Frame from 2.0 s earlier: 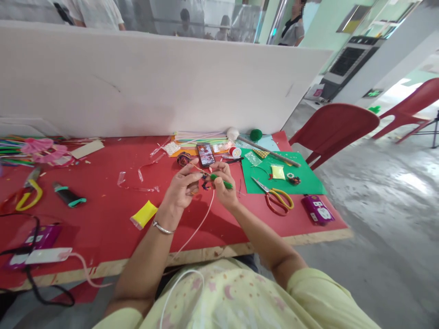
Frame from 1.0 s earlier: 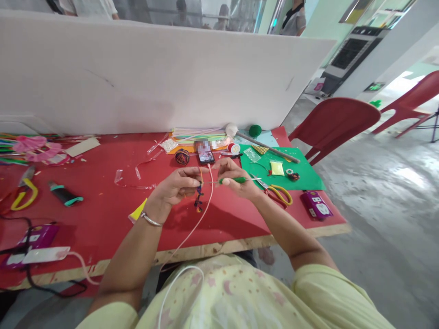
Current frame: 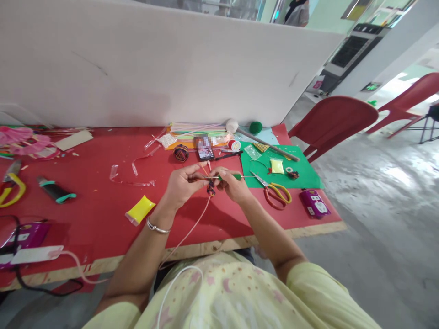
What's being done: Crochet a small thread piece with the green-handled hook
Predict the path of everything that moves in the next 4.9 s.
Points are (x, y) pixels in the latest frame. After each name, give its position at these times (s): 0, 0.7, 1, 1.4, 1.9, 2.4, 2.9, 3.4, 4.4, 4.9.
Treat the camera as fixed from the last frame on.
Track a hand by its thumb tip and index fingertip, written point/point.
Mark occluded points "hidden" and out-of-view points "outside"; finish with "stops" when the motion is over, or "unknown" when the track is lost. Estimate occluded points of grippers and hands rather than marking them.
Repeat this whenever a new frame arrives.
green-handled crochet hook: (232, 177) (237, 176) (237, 177) (237, 181) (238, 179) (238, 182) (233, 193) (230, 194) (221, 194) (227, 192)
right hand: (219, 171)/(211, 177) (223, 175)/(216, 182) (224, 175)/(221, 187) (224, 177)/(219, 186) (225, 176)/(219, 185) (224, 178)/(219, 187) (220, 185)/(215, 189) (219, 187)/(214, 187) (208, 189)/(210, 183) (212, 193)/(211, 183)

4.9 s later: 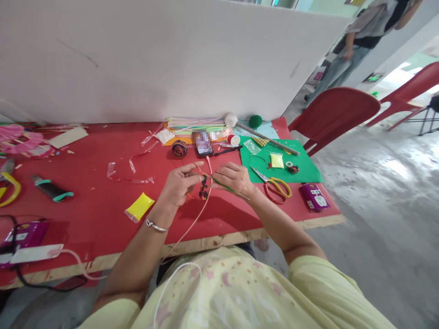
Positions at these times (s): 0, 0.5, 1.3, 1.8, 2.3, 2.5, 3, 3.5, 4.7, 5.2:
green-handled crochet hook: (226, 187) (232, 189) (233, 192) (225, 191) (233, 187) (231, 189) (234, 188) (234, 188) (228, 187) (239, 174)
small dark multicolored crochet piece: (204, 188) (203, 188) (205, 188) (213, 183) (210, 186) (209, 187) (210, 186) (208, 187) (213, 180) (213, 195)
left hand: (206, 178)/(203, 164) (206, 178)/(205, 164) (208, 176)/(205, 165) (211, 172)/(207, 159) (208, 173)/(200, 156) (207, 173)/(199, 157) (206, 172)/(200, 157) (204, 173)/(198, 158) (212, 176)/(210, 162) (212, 183)/(212, 170)
right hand: (211, 189)/(210, 179) (215, 187)/(210, 179) (216, 189)/(215, 181) (212, 187)/(213, 176) (216, 180)/(213, 181) (216, 180)/(213, 181) (219, 178)/(214, 182) (218, 179)/(216, 183) (215, 188)/(214, 180) (222, 172)/(221, 184)

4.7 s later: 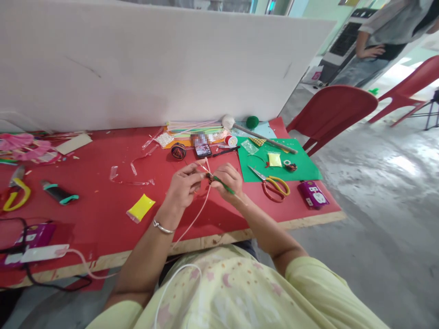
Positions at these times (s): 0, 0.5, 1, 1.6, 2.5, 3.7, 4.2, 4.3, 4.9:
green-handled crochet hook: (223, 185) (233, 172) (234, 174) (221, 187) (226, 181) (222, 185) (229, 184) (230, 182) (232, 179)
small dark multicolored crochet piece: (209, 178) (209, 193) (210, 192) (205, 175) (205, 183) (202, 185) stops
left hand: (207, 175)/(206, 162) (208, 182)/(209, 169) (206, 179)/(206, 167) (203, 171)/(197, 155) (203, 175)/(199, 159) (203, 175)/(201, 162) stops
right hand: (210, 185)/(210, 178) (217, 170)/(217, 182) (219, 170)/(219, 182) (206, 181)/(207, 178) (210, 179)/(208, 178) (205, 188)/(205, 177) (210, 183)/(206, 178) (212, 181)/(207, 177) (215, 178)/(211, 179)

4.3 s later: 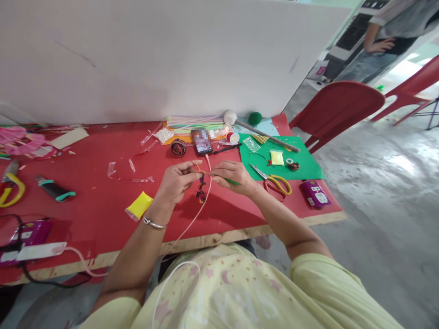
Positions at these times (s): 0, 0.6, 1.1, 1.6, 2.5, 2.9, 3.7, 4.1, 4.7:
green-handled crochet hook: (232, 182) (235, 179) (236, 174) (219, 181) (225, 181) (225, 183) (235, 185) stops
small dark multicolored crochet piece: (201, 189) (202, 187) (202, 187) (205, 180) (203, 177) (205, 187) (201, 186) (207, 189) (207, 183)
left hand: (204, 177)/(202, 163) (204, 175)/(203, 163) (205, 174)/(204, 164) (205, 166)/(200, 155) (200, 173)/(199, 163) (201, 174)/(202, 165) (200, 179)/(204, 172) (204, 177)/(206, 170) (206, 172)/(205, 165)
right hand: (213, 181)/(208, 177) (217, 178)/(213, 178) (219, 170)/(214, 180) (208, 171)/(205, 173) (211, 187)/(204, 177) (207, 189)/(206, 175) (215, 188)/(210, 180) (220, 184)/(214, 181) (218, 182)/(213, 179)

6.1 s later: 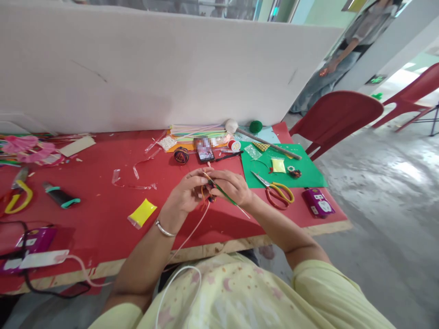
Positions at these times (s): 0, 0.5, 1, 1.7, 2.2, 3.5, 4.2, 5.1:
green-handled crochet hook: (225, 195) (230, 193) (236, 196) (231, 190) (223, 188) (242, 195) (243, 189) (227, 185)
left hand: (208, 181)/(210, 170) (206, 181)/(208, 171) (207, 180)/(207, 172) (208, 173)/(207, 166) (209, 175)/(207, 166) (208, 181)/(210, 173) (213, 185)/(217, 174) (209, 176)/(203, 160)
right hand: (211, 193)/(209, 186) (216, 195)/(213, 186) (220, 192)/(215, 185) (217, 192)/(215, 182) (209, 191)/(210, 180) (224, 194)/(218, 186) (229, 194)/(221, 190) (220, 179)/(210, 183)

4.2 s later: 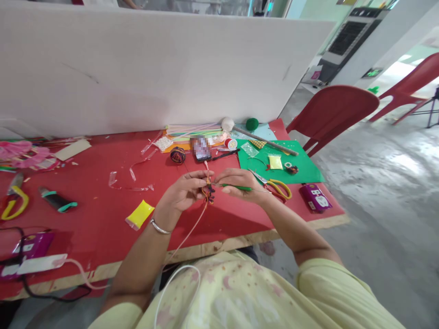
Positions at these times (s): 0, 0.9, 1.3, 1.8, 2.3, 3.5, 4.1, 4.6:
green-handled crochet hook: (237, 187) (222, 184) (216, 188) (213, 184) (211, 188) (212, 185) (212, 184) (217, 188)
small dark multicolored crochet piece: (208, 192) (204, 181) (202, 179) (198, 179) (200, 183) stops
left hand: (207, 184)/(212, 173) (204, 175)/(197, 160) (201, 171)/(197, 161) (197, 171)/(190, 156) (197, 175)/(191, 161) (197, 172)/(189, 156) (199, 171)/(189, 156) (198, 179)/(197, 167)
right hand: (223, 193)/(216, 188) (214, 177)/(205, 182) (209, 183)/(202, 179) (210, 182)/(199, 180) (206, 187)/(198, 182) (208, 184)/(199, 180) (203, 178)/(200, 178) (204, 196)/(203, 182)

